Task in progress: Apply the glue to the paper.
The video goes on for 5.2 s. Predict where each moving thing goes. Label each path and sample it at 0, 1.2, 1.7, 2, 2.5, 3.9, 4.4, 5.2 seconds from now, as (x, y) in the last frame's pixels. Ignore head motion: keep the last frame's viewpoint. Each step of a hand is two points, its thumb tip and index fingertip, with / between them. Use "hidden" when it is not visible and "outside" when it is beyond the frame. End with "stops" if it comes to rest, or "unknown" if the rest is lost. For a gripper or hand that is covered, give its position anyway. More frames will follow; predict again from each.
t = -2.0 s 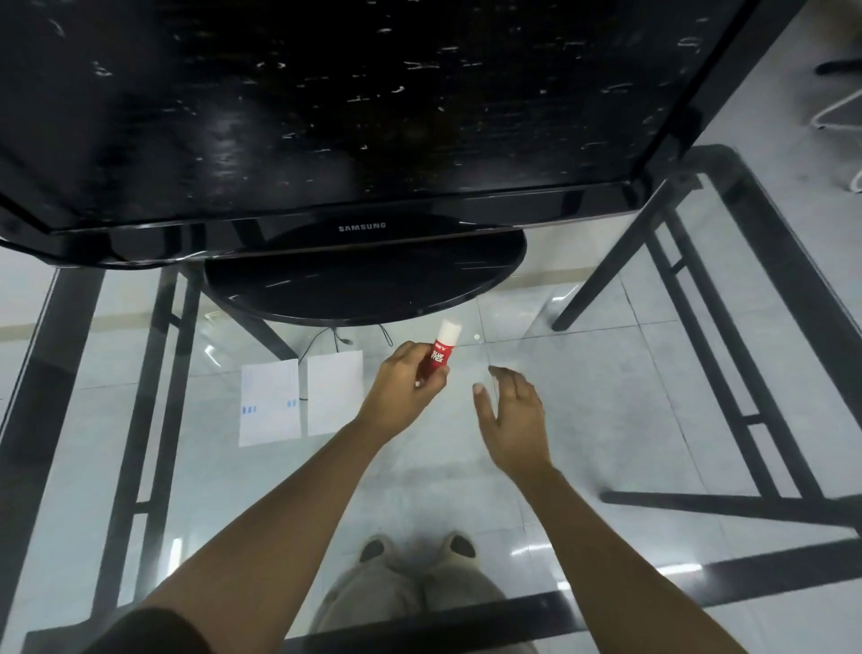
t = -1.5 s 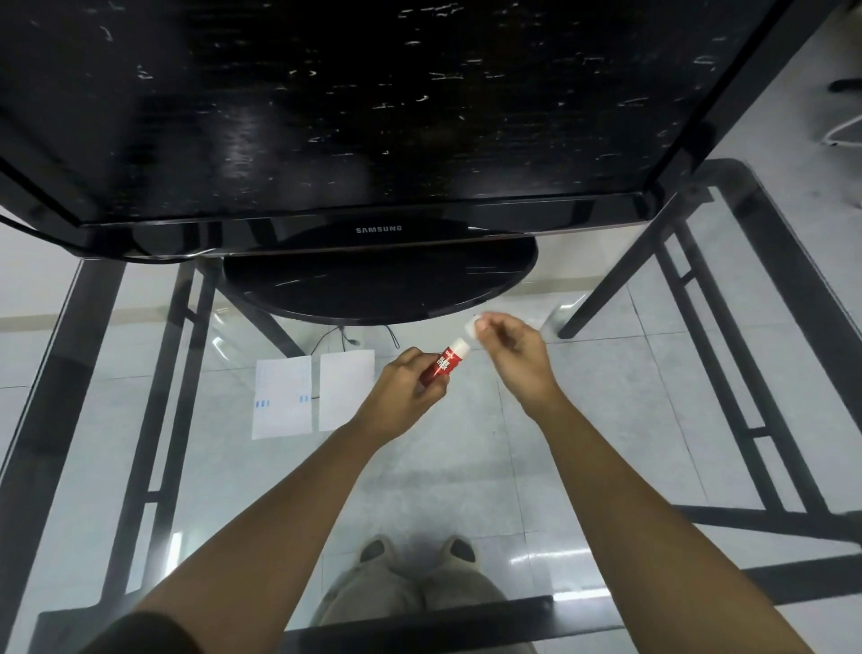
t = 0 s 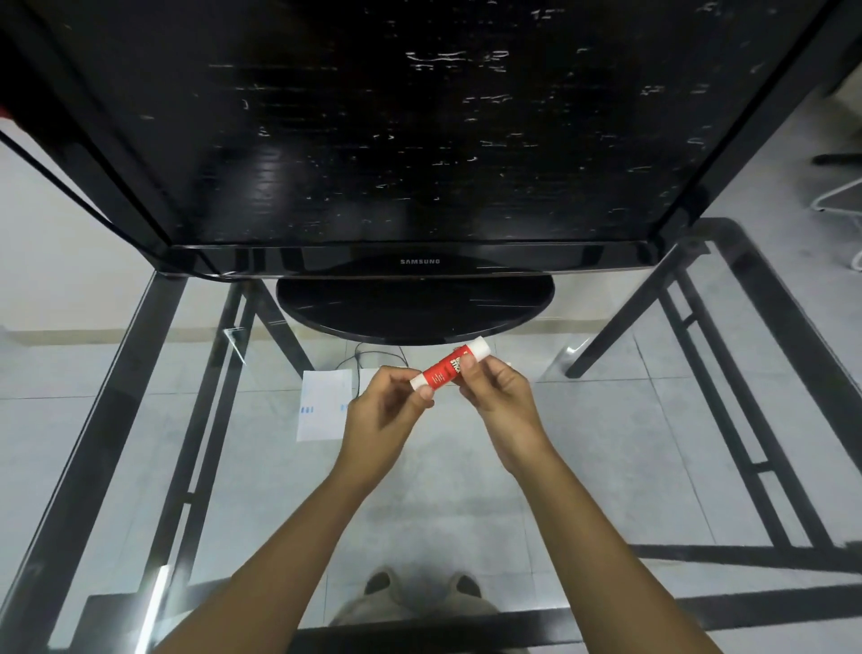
red and white glue stick: (448, 367) (439, 352) (434, 353) (428, 353) (422, 353) (359, 404) (388, 442) (399, 438)
white paper with one blank side and blue dots on the other: (368, 378) (368, 378) (368, 378) (368, 378) (368, 378) (432, 440) stops
left hand: (431, 390)/(424, 378) (406, 372)/(422, 368) (410, 375)/(413, 367) (415, 381)/(406, 361) (413, 385)/(399, 362) (343, 402)/(347, 396) (396, 453)/(396, 439) (407, 446)/(402, 440)
right hand: (462, 361)/(449, 363) (448, 338)/(443, 341) (439, 341)/(435, 342) (433, 341)/(430, 341) (424, 345)/(423, 346) (438, 458)/(448, 416) stops

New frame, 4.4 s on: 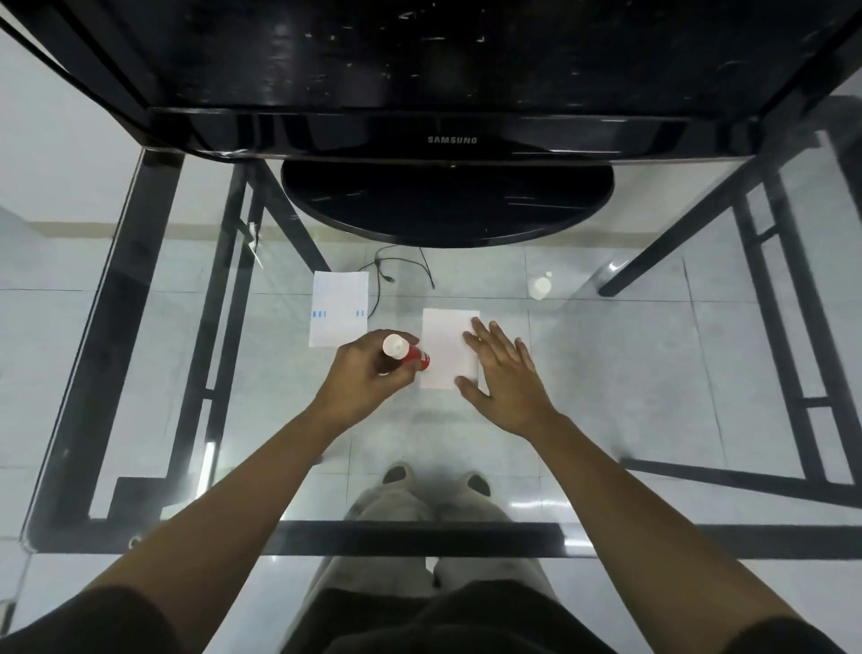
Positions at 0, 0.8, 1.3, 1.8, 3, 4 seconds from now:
red and white glue stick: (407, 353) (418, 349) (428, 345) (444, 347) (450, 306) (452, 295)
left hand: (414, 365)/(415, 350) (427, 358)/(422, 352) (438, 362)/(434, 353) (451, 363)/(444, 354) (459, 320)/(450, 316) (461, 310)/(455, 306)
right hand: (458, 375)/(467, 331) (460, 374)/(467, 329) (459, 373)/(468, 329) (459, 374)/(471, 327) (461, 377)/(476, 351) (461, 377)/(474, 349)

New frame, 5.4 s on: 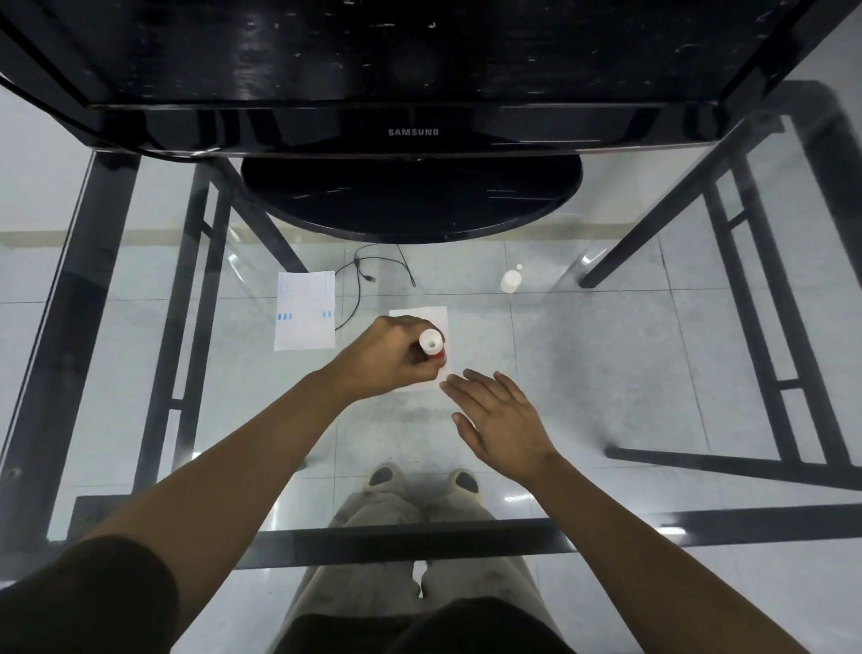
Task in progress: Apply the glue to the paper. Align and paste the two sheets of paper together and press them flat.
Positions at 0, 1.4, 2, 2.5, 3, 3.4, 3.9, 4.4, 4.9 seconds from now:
red and white glue stick: (432, 345) (481, 256) (488, 263) stops
white paper with blue dashes: (304, 310) (304, 310) (304, 310) (304, 310) (401, 337) (415, 342) (398, 355) (398, 355) hidden
white paper with one blank side and blue dots on the other: (420, 337) (420, 337) (420, 337) (411, 348) (473, 342) (489, 346) (417, 336) (409, 371) (411, 337)
left hand: (440, 363)/(437, 354) (484, 277)/(477, 254) (471, 284)/(463, 236) (287, 346)/(286, 311) (380, 376)/(379, 346) (398, 379)/(394, 350) (410, 308)/(401, 323) (393, 333)/(388, 344) (390, 314)/(387, 313)
right hand: (458, 415)/(450, 385) (493, 342)/(521, 307) (492, 341)/(522, 307) (408, 362)/(452, 332) (482, 361)/(490, 346) (496, 364)/(498, 336) (437, 375)/(427, 328) (441, 349)/(447, 331) (443, 323)/(437, 312)

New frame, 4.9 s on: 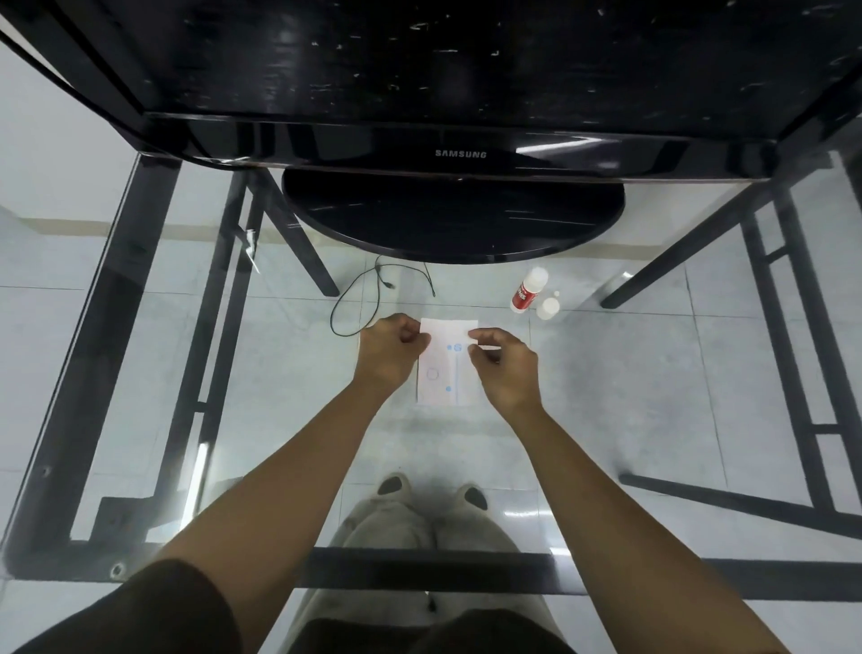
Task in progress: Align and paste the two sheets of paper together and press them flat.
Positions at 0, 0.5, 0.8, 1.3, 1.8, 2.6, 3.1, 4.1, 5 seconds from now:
left hand: (424, 335)/(421, 333) (418, 336)/(417, 335) (419, 334)/(415, 333) (419, 333)/(415, 334) (419, 349)/(426, 333) (429, 407)/(432, 355) (423, 388)/(440, 348) (425, 368)/(417, 326) (425, 371)/(418, 328)
right hand: (478, 347)/(471, 335) (475, 352)/(471, 339) (474, 352)/(471, 339) (472, 353)/(469, 338) (474, 360)/(473, 344) (463, 368)/(473, 332) (464, 368)/(472, 333) (464, 369)/(473, 333) (452, 402)/(462, 356)

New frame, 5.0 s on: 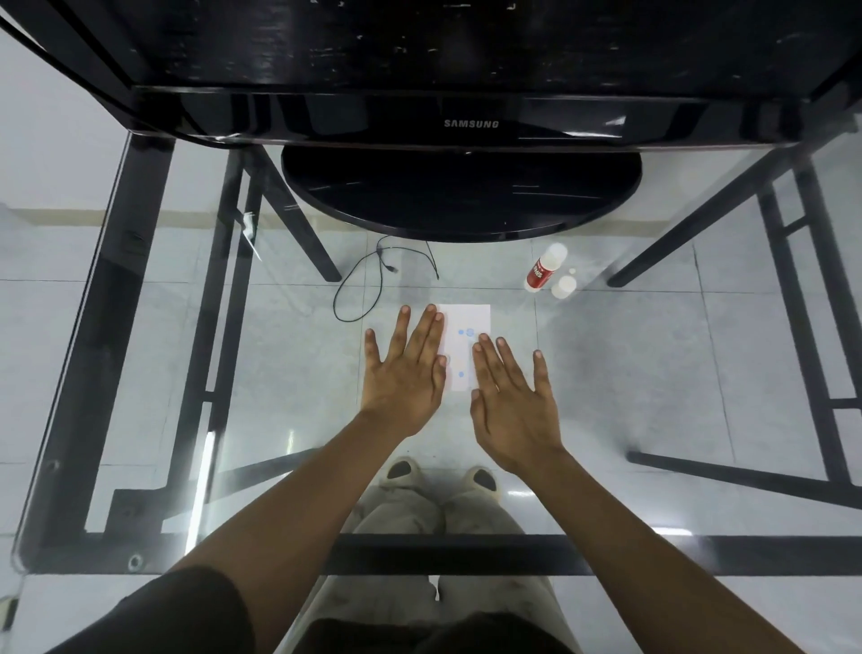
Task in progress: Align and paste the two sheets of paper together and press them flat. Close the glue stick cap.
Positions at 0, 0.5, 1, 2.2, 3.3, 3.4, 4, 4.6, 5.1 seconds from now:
left hand: (439, 354)/(430, 310) (440, 355)/(430, 310) (440, 354)/(431, 309) (434, 346)/(443, 303) (451, 357)/(436, 311) (450, 357)/(435, 309) (432, 362)/(437, 362) (444, 333)/(439, 306) (553, 281)/(538, 253)
right hand: (467, 386)/(476, 338) (453, 381)/(460, 332) (460, 360)/(471, 313) (477, 347)/(487, 304) (475, 347)/(489, 303) (476, 347)/(491, 303) (477, 353)/(481, 321) (497, 352)/(511, 319) (534, 359)/(562, 321)

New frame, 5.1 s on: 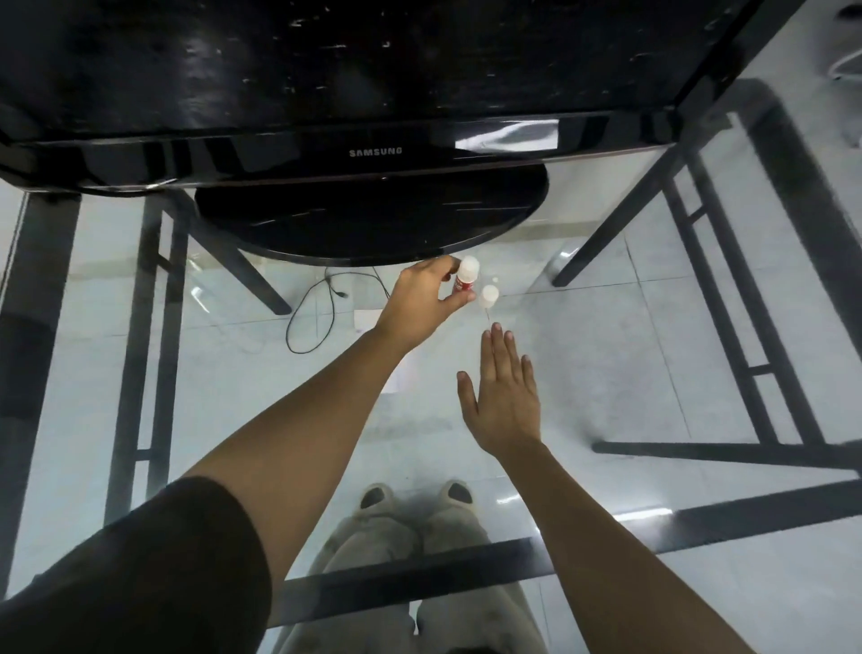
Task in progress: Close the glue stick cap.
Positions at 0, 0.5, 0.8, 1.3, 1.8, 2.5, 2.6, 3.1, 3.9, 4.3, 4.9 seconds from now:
red and white glue stick: (465, 278) (406, 276) (374, 255) (378, 219) (378, 202) (374, 195) (374, 199) (387, 205) (349, 270) (362, 263) (365, 254)
white glue stick cap: (489, 295) hidden hidden hidden hidden hidden hidden hidden (484, 292) (435, 222) (414, 216)
left hand: (471, 293)/(456, 267) (397, 272)/(391, 253) (331, 241)/(309, 262) (326, 238)/(353, 263) (306, 208)/(347, 277) (323, 211)/(326, 280) (323, 218)/(308, 280) (369, 281)/(329, 219) (340, 317)/(310, 281) (347, 312)/(320, 277) (346, 304)/(313, 255)
right hand: (464, 370)/(490, 329) (473, 295)/(468, 277) (380, 241)/(365, 247) (395, 192)/(388, 227) (401, 171)/(378, 192) (398, 158)/(381, 190) (400, 162)/(382, 192) (401, 174)/(380, 193) (486, 295)/(486, 268) (438, 223)/(425, 199) (404, 228)/(395, 191)

